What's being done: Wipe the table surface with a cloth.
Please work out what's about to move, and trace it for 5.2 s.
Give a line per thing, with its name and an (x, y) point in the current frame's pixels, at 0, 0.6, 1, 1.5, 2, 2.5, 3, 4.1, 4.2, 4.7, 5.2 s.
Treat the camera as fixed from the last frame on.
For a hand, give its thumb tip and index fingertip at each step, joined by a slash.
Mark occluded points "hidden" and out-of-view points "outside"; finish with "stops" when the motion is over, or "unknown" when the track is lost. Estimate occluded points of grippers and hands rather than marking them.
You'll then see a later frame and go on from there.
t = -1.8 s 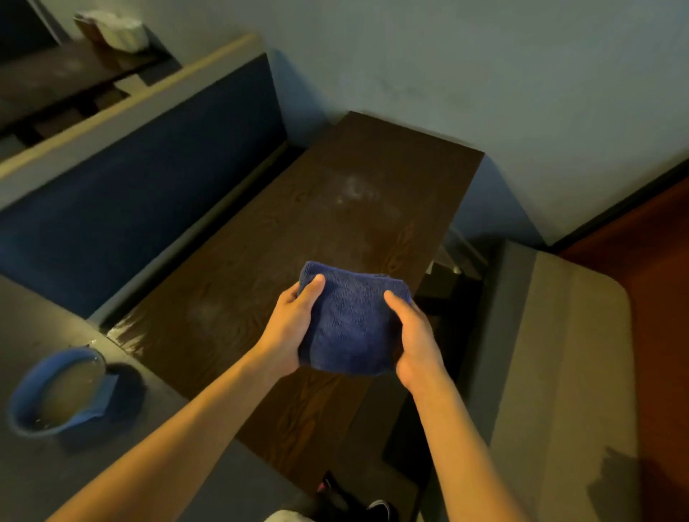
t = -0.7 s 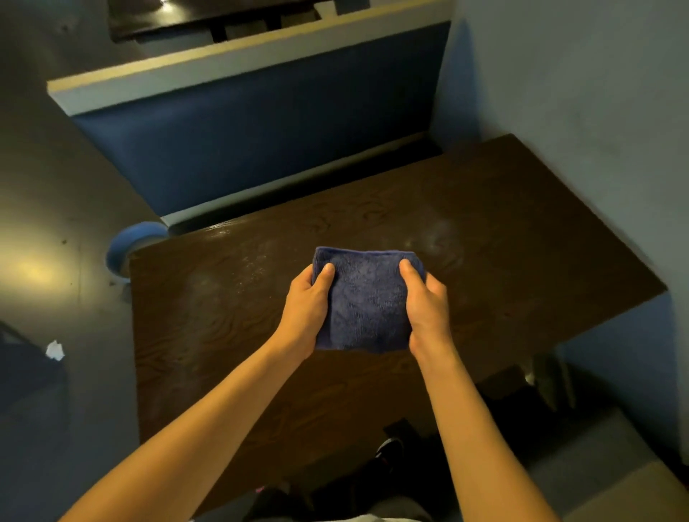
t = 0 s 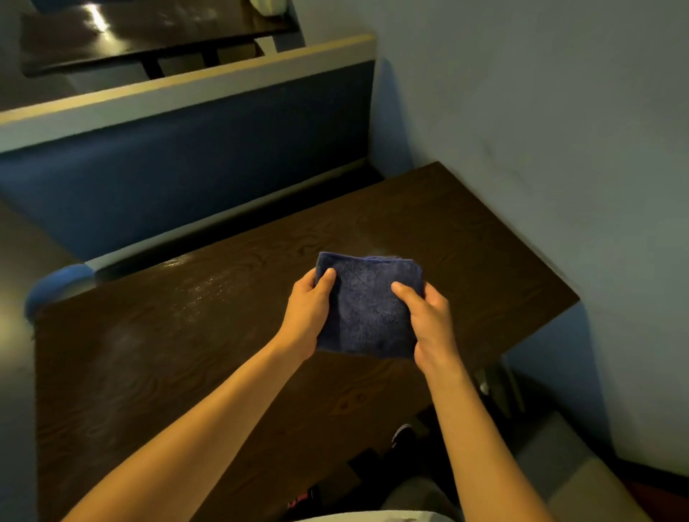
folded blue cloth: (367, 306) (481, 228) (466, 217) (440, 197) (431, 185) (429, 180) (451, 201) (428, 178) (429, 179) (452, 202) (480, 237)
left hand: (332, 268)/(347, 272) (455, 204)/(463, 213) (437, 200)/(448, 210) (418, 184)/(426, 186) (426, 179)/(415, 168) (427, 175)/(417, 163) (450, 197)/(437, 187) (428, 172)/(418, 162) (430, 173)/(420, 162) (452, 200)/(444, 186) (479, 235)/(472, 219)
right hand: (392, 278)/(397, 272) (501, 203)/(498, 206) (482, 196)/(481, 203) (453, 187)/(452, 180) (431, 184)/(430, 171) (431, 178)/(431, 164) (454, 201)/(451, 191) (430, 173)/(428, 161) (431, 175)/(431, 162) (455, 202)/(455, 188) (487, 238)/(483, 225)

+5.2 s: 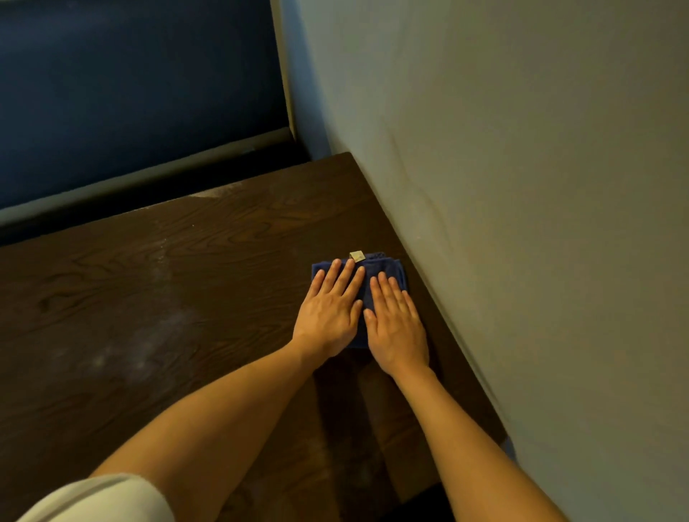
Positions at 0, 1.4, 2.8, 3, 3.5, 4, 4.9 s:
folded blue cloth: (363, 300) (378, 279) (458, 442) (435, 449) (362, 431) (304, 351) (285, 218)
left hand: (361, 297)/(360, 264) (376, 274)/(377, 243) (460, 440)/(474, 401) (435, 451)/(449, 408) (359, 434)/(367, 388) (301, 352)/(300, 313) (282, 214)/(275, 187)
right hand: (368, 308)/(377, 277) (383, 282)/(395, 255) (460, 458)/(484, 428) (437, 469)/(462, 435) (364, 442)/(387, 406) (306, 360)/(323, 321) (287, 218)/(293, 189)

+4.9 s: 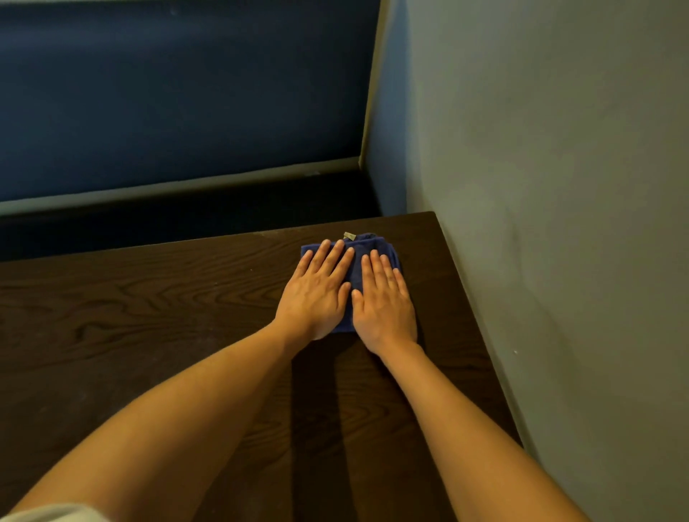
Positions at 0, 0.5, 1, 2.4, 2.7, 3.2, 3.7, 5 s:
folded blue cloth: (352, 283) (290, 254) (240, 283) (277, 494) (292, 421) (293, 378) (276, 485) outside
left hand: (350, 279)/(348, 245) (285, 251)/(281, 220) (237, 283)/(230, 249) (269, 497)/(275, 430) (287, 424)/(288, 371) (287, 376)/(289, 332) (274, 485)/(289, 429) outside
right hand: (355, 285)/(368, 252) (294, 254)/(303, 221) (244, 286)/(252, 249) (278, 510)/(299, 440) (297, 428)/(311, 378) (298, 384)/(312, 340) (282, 503)/(309, 454) outside

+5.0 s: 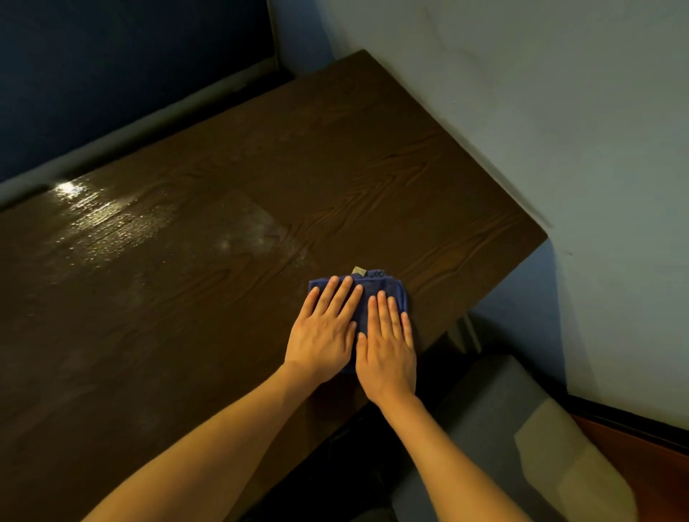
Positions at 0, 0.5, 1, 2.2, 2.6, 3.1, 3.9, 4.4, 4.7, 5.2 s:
folded blue cloth: (358, 322) (273, 261) (227, 191) (188, 153) (163, 175) (167, 238) (218, 335) (218, 295) (259, 353) (285, 417)
left hand: (358, 319)/(358, 282) (268, 256)/(251, 225) (220, 185)/(200, 158) (173, 140)/(159, 131) (150, 173)/(128, 151) (158, 235)/(135, 211) (212, 342)/(194, 313) (209, 299)/(189, 269) (250, 360)/(226, 325) (277, 429)/(252, 396)
right hand: (362, 329)/(377, 300) (280, 265)/(288, 231) (232, 190)/(232, 159) (189, 144)/(184, 115) (165, 176)/(162, 145) (174, 240)/(172, 206) (227, 346)/(237, 311) (226, 302)/(229, 264) (268, 362)/(271, 322) (295, 431)/(297, 386)

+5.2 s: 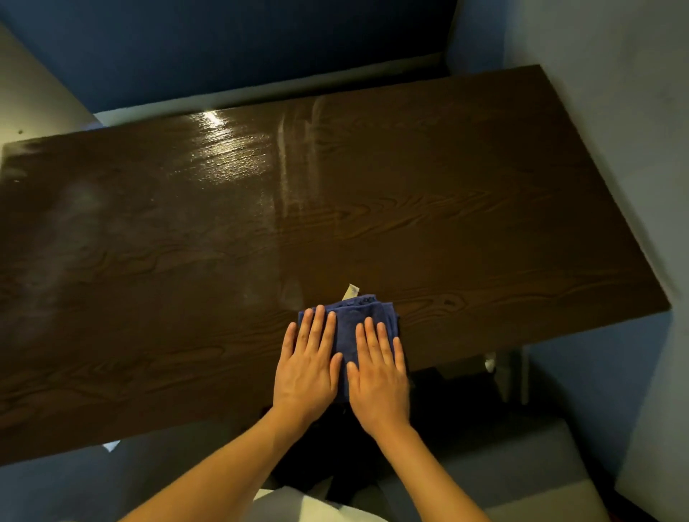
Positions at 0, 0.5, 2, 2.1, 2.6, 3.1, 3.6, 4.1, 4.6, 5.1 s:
folded blue cloth: (346, 349) (279, 297) (299, 135) (297, 126) (261, 125) (222, 177) (215, 237) (200, 170) (199, 207) (205, 295)
left hand: (337, 354)/(325, 321) (268, 296)/(255, 263) (293, 129)/(285, 107) (293, 122)/(283, 100) (253, 121)/(243, 100) (213, 175)/(201, 151) (204, 232)/(197, 207) (191, 167)/(181, 142) (190, 207)/(179, 180) (198, 294)/(185, 264)
right hand: (351, 362)/(364, 330) (285, 308)/(291, 275) (303, 131)/(306, 106) (302, 123)/(304, 98) (262, 118)/(263, 94) (223, 173)/(225, 145) (217, 234)/(227, 208) (202, 166)/(205, 140) (200, 204)/(203, 175) (207, 292)/(209, 258)

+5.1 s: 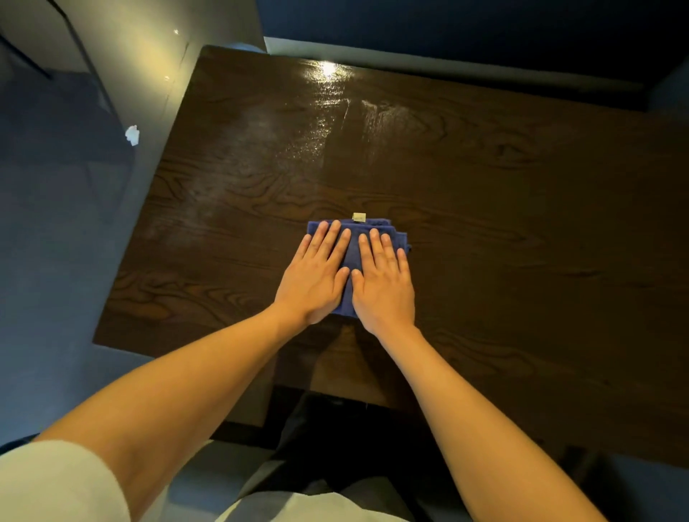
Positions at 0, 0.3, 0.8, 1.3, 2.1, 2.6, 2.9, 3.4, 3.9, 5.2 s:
folded blue cloth: (352, 268) (349, 320) (334, 353) (263, 339) (142, 305) (182, 268) (244, 258) (340, 264) (362, 235) (195, 165)
left hand: (346, 264)/(343, 229) (345, 320)/(340, 279) (326, 356)/(325, 314) (254, 340)/(255, 301) (129, 304)/(131, 270) (170, 263)/(170, 230) (233, 251)/(233, 218) (335, 257)/(332, 221) (357, 230)/(355, 196) (187, 157)/(184, 127)
right hand: (356, 266)/(368, 232) (353, 319)/(365, 282) (334, 356)/(353, 319) (261, 342)/(284, 305) (136, 305)/(157, 268) (185, 270)/(203, 234) (248, 259)/(266, 225) (345, 266)/(364, 233) (368, 236)/(387, 205) (196, 160)/(212, 131)

